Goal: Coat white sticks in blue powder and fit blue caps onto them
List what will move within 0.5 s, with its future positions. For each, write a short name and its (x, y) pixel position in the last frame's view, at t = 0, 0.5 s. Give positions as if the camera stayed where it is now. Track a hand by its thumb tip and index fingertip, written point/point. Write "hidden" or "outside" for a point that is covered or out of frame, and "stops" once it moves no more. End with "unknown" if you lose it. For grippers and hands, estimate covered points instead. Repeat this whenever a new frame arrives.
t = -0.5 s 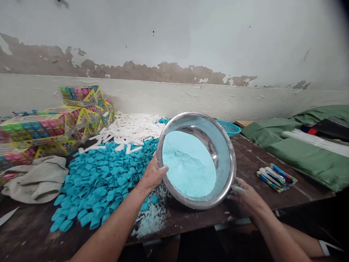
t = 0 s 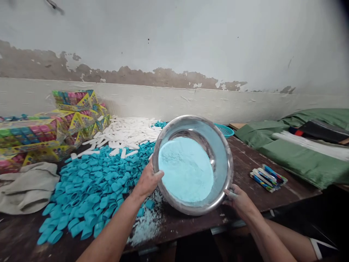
left hand: (162, 166)/(162, 152) (156, 170)/(154, 157)

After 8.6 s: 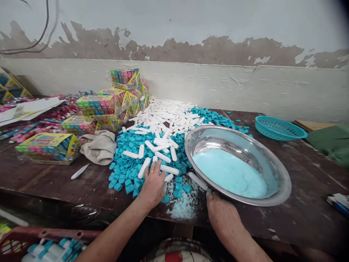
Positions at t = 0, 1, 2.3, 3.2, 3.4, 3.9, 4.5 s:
white plastic stick tube: (198, 181) (207, 206) hidden (217, 170) (221, 167) stops
left hand: (166, 182)/(167, 178) (181, 183)/(185, 180) (200, 165)/(194, 153) (201, 164)/(193, 154) (200, 165)/(193, 154) (198, 164)/(183, 148) (228, 168)/(233, 164)
right hand: (217, 203)/(209, 194) (208, 199)/(205, 189) (222, 171)/(217, 175) (224, 170)/(219, 175) (229, 166)/(225, 170) (228, 171)/(224, 173) (234, 173)/(223, 161)

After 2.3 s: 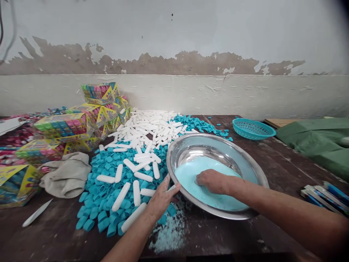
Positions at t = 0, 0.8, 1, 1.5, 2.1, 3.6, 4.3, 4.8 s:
white plastic stick tube: hidden (201, 182) (205, 177) (203, 178) (204, 179) (113, 221) (120, 228) (122, 230)
left hand: (180, 182)/(176, 168) (181, 181)/(174, 168) (180, 182)/(175, 168) (178, 181)/(163, 164) (208, 181)/(213, 176) (110, 217)/(114, 216) (118, 225)/(124, 221) (121, 225)/(127, 220)
right hand: (206, 182)/(202, 187) (207, 182)/(203, 188) (212, 175)/(209, 180) (211, 183)/(207, 185) (216, 184)/(205, 171) (146, 220)/(145, 223) (154, 197)/(151, 198) (150, 184)/(152, 184)

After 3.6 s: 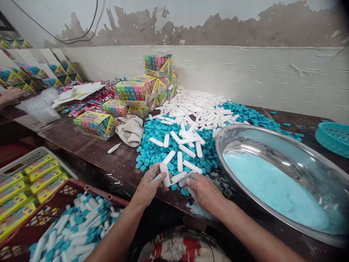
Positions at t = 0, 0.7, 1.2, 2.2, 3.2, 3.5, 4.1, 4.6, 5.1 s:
white plastic stick tube: (165, 175) (169, 182) (169, 184) (184, 188) (178, 185) (178, 185) (190, 189) (194, 196) (196, 206)
blue plastic cap: hidden hidden hidden hidden hidden hidden hidden (202, 190) (204, 203)
left hand: (167, 171)/(168, 172) (171, 179)/(173, 179) (172, 180)/(174, 179) (188, 185)/(190, 183) (180, 185)/(183, 177) (182, 184)/(184, 177) (193, 191)/(196, 189) (196, 199)/(200, 200) (200, 212)/(196, 211)
right hand: (188, 187)/(186, 188) (196, 172)/(191, 172) (192, 160)/(193, 161) (200, 177)/(194, 173) (204, 164)/(199, 161) (200, 163)/(198, 162) (197, 187)/(192, 184) (205, 188)/(205, 193) (204, 202)/(210, 205)

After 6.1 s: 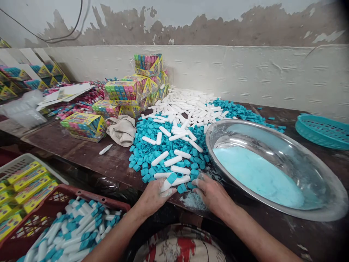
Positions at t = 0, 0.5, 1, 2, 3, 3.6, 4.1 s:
white plastic stick tube: (166, 184) (173, 191) (168, 189) (179, 193) (187, 206) (172, 192) (174, 193)
blue plastic cap: (172, 178) (180, 186) (173, 182) (186, 188) (194, 203) (178, 188) (180, 189)
left hand: (175, 189)/(174, 189) (182, 196)/(181, 197) (175, 192)/(176, 192) (186, 198)/(191, 188) (186, 209)/(188, 213) (175, 196)/(175, 198) (177, 197)/(177, 198)
right hand: (197, 188)/(193, 188) (199, 188)/(195, 185) (187, 190)/(186, 191) (201, 185)/(202, 187) (193, 204)/(201, 213) (200, 189)/(199, 194) (198, 193)/(189, 187)

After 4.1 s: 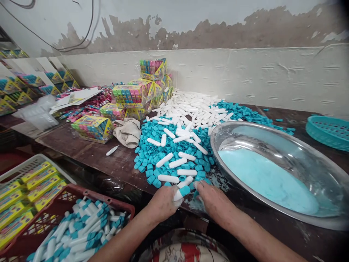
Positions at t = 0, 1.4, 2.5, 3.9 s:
white plastic stick tube: (179, 194) (89, 221) hidden hidden
blue plastic cap: (185, 191) (95, 213) hidden hidden
white plastic stick tube: (185, 182) (185, 182) (244, 176) (242, 172)
left hand: (182, 199)/(181, 200) (100, 222)/(100, 211) (205, 179)/(202, 166) (238, 172)/(233, 176)
right hand: (203, 195)/(194, 189) (212, 198)/(209, 191) (259, 180)/(246, 176) (254, 178)/(247, 181)

